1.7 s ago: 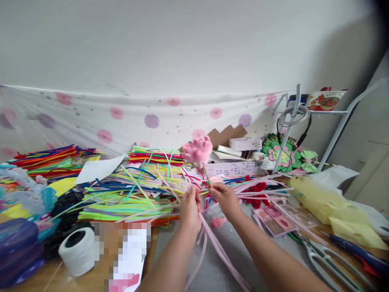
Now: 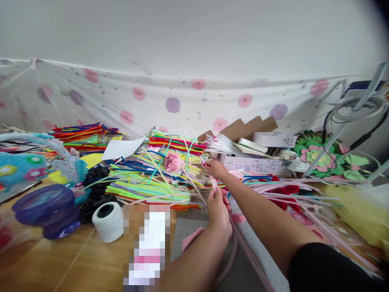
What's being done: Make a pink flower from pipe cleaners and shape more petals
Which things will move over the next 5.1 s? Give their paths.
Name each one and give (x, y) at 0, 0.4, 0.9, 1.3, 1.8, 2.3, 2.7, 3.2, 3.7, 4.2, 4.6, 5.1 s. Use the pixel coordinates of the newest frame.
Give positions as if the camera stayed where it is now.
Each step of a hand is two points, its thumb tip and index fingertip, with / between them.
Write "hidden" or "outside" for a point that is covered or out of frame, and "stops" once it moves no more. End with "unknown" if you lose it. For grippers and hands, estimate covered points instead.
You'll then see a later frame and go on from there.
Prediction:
bundle of long pink pipe cleaners: (236, 231) (268, 256) (290, 270) (284, 266) (285, 259) (280, 266) (286, 260) outside hidden hidden outside outside
left hand: (218, 183)/(224, 193) (269, 204)/(273, 213) (292, 229)/(301, 237) (288, 228)/(292, 238) (282, 226)/(298, 247) (293, 231)/(293, 249) (293, 229)/(294, 249) (337, 258)/(334, 288) outside unknown
right hand: (203, 164)/(202, 162) (271, 198)/(262, 196) (296, 223)/(300, 231) (293, 224)/(287, 230) (290, 221)/(289, 227) (285, 218)/(290, 231) (310, 207)/(302, 211) (339, 242)/(296, 238) unknown

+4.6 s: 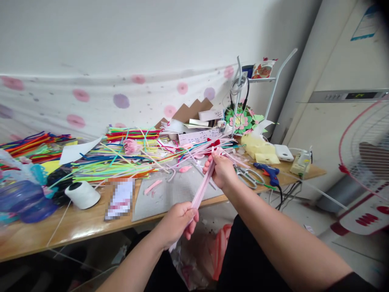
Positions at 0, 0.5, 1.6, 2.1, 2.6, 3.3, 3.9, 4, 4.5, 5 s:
bundle of long pink pipe cleaners: (196, 204) (208, 204) (191, 179) (186, 187) (187, 186) (185, 179) (178, 174) (178, 174) (181, 177) (181, 179)
short pink pipe cleaner pieces: (187, 147) (187, 147) (187, 147) (187, 147) (187, 147) (187, 147) (187, 147) (187, 147) (180, 119) (187, 145)
left hand: (198, 209)/(198, 222) (181, 270)/(187, 262) (192, 161)/(195, 160) (192, 162)/(194, 166) (196, 163)/(196, 168) (191, 160)/(192, 166) (179, 153)/(181, 159) (177, 153)/(181, 159) (177, 155)/(179, 156) (176, 156)/(179, 156)
right hand: (213, 152)/(210, 159) (212, 153)/(209, 160) (187, 162)/(186, 174) (191, 161)/(194, 165) (191, 164)/(193, 165) (195, 150)/(194, 152) (187, 143)/(187, 142) (185, 145)/(186, 143) (187, 126)/(188, 127) (194, 146)/(194, 145)

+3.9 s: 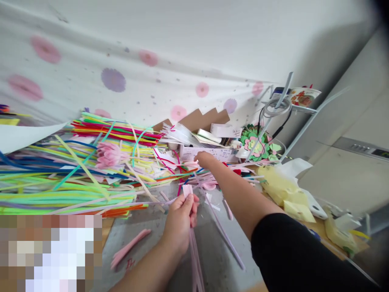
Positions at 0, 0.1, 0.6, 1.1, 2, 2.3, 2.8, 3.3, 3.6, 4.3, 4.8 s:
bundle of long pink pipe cleaners: (193, 242) (192, 240) (193, 240) (193, 244) (192, 250) (203, 258) (217, 267) (217, 271) (211, 277) (206, 283) (207, 284)
single long pink pipe cleaner: hidden hidden hidden (217, 177) (271, 68) (228, 268) hidden hidden hidden hidden hidden
short pink pipe cleaner pieces: (191, 165) (191, 165) (195, 127) (197, 165) stops
left hand: (197, 193)/(197, 201) (194, 192)/(196, 200) (189, 190)/(192, 193) (187, 191)/(191, 192) (187, 190)/(189, 192) (206, 199)/(207, 203) (222, 214)/(221, 213) (223, 217)/(223, 221) (227, 219)/(226, 231) (234, 233)/(233, 250) (235, 233)/(235, 244)
right hand: (195, 162)/(194, 159) (192, 162)/(192, 160) (204, 140)/(203, 142) (207, 170)/(206, 167) (307, 8)/(296, 18) (218, 191)/(223, 197) (218, 214)/(212, 213) (224, 210)/(216, 203) (221, 216)/(213, 203) (224, 218)/(226, 226) (224, 213)/(226, 220)

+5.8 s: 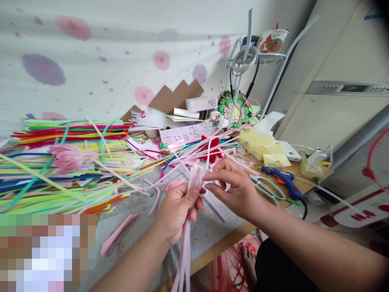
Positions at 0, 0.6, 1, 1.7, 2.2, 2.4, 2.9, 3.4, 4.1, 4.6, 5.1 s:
bundle of long pink pipe cleaners: (186, 227) (185, 224) (188, 228) (191, 277) (223, 263) (228, 270) outside outside outside outside outside
left hand: (201, 187)/(201, 195) (200, 185)/(202, 193) (205, 190)/(205, 201) (218, 220)/(216, 227) outside outside outside (257, 225)/(254, 239) (254, 235)/(257, 248) (243, 244)/(241, 265) (250, 285)/outside
right hand: (208, 183)/(204, 181) (224, 208)/(229, 209) (203, 182)/(210, 197) (205, 176)/(201, 189) (233, 153)/(233, 169) (243, 154)/(243, 172) (252, 165)/(256, 184) (246, 207)/(222, 219) (251, 214)/(234, 196) (235, 227)/(220, 220) (228, 244)/(230, 242)

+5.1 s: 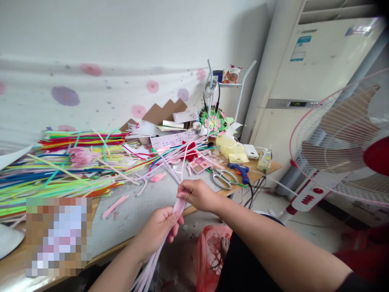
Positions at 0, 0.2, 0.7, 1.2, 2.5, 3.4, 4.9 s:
bundle of long pink pipe cleaners: (158, 247) (161, 245) (168, 225) (178, 211) (197, 196) (193, 193) (190, 195)
large silver scissors: (221, 177) (221, 177) (218, 176) (252, 168) (251, 182) (234, 190) (236, 187)
left hand: (183, 209)/(183, 222) (183, 204)/(181, 216) (185, 189)/(184, 199) (192, 182)/(192, 188) (212, 174)/(213, 179) (214, 176)/(213, 181) (215, 176)/(212, 181)
right hand: (177, 194)/(179, 195) (203, 167)/(198, 172) (219, 177)/(218, 169) (253, 173)/(248, 167) (249, 182)/(244, 179) (228, 192)/(231, 195) (227, 189)/(230, 189)

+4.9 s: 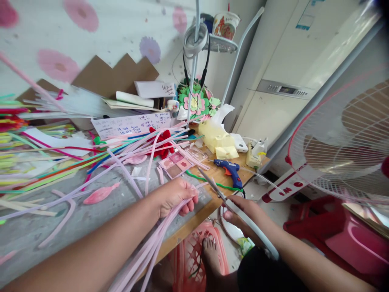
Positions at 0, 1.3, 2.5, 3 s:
bundle of long pink pipe cleaners: (157, 237) outside (74, 207) (63, 221)
large silver scissors: (231, 205) (202, 172) stops
left hand: (201, 192)/(196, 201) (22, 219)/(65, 216) (32, 183)/(57, 185) (35, 190)/(64, 187)

